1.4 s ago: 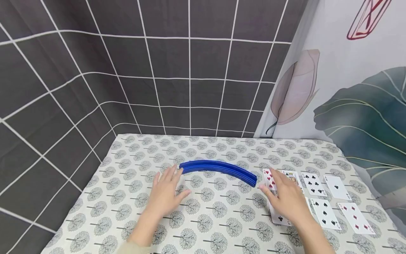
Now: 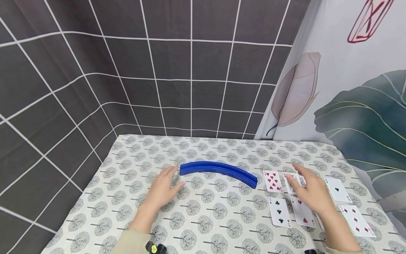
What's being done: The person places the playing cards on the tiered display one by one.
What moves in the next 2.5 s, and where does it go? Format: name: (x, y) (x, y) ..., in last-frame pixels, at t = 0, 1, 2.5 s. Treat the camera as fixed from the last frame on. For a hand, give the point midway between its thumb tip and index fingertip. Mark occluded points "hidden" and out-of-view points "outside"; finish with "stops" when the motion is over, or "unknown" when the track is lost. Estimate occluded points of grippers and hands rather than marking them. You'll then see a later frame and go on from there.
right hand: (295, 169) (309, 172) (327, 174)

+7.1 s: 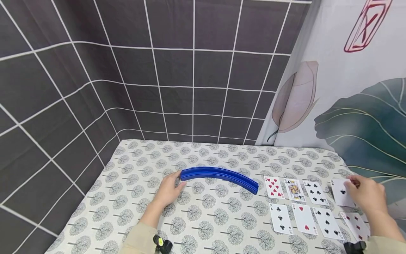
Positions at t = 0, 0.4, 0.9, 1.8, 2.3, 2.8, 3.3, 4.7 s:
ace of spades playing card: (343, 193) (341, 185) (332, 176) (308, 168) (298, 166) (291, 164) (281, 163) (256, 159)
right hand: (356, 180) (355, 175) (347, 168) (322, 162) (311, 159) (305, 159) (294, 159) (268, 155)

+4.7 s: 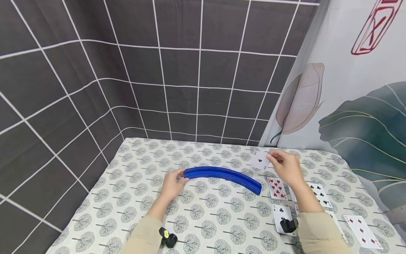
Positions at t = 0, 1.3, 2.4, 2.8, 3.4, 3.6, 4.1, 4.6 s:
ace of spades playing card: (260, 160) (239, 159) (223, 159) (217, 159) (211, 162) (209, 162) (202, 162) (199, 163)
right hand: (272, 156) (250, 154) (232, 155) (226, 156) (220, 158) (217, 158) (211, 158) (208, 159)

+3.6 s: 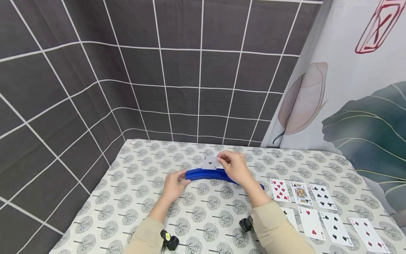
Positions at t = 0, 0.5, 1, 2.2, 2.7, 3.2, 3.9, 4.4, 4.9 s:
ace of spades playing card: (211, 163) (204, 164) (201, 164) (197, 164) stops
right hand: (219, 159) (212, 160) (210, 161) (209, 159) (217, 162) (224, 162) (238, 164) (246, 163) (255, 164)

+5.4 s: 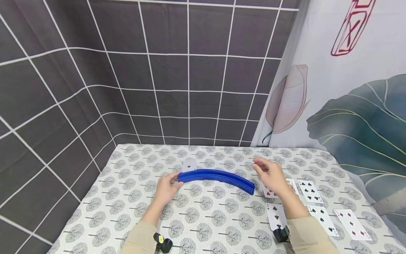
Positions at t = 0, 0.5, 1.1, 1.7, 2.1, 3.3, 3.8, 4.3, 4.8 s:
right hand: (256, 164) (262, 166) (269, 168) (275, 171) (280, 172) (296, 175) (303, 178) (309, 181) (317, 185)

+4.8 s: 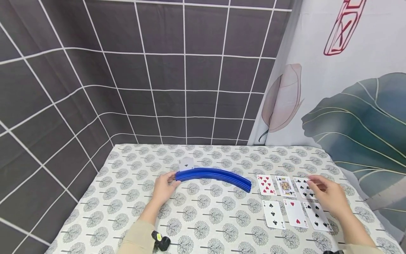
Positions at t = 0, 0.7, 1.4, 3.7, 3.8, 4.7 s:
six of diamonds playing card: (346, 220) (346, 220) (346, 220) hidden hidden (326, 188)
right hand: (312, 182) (321, 186) (330, 193) unknown

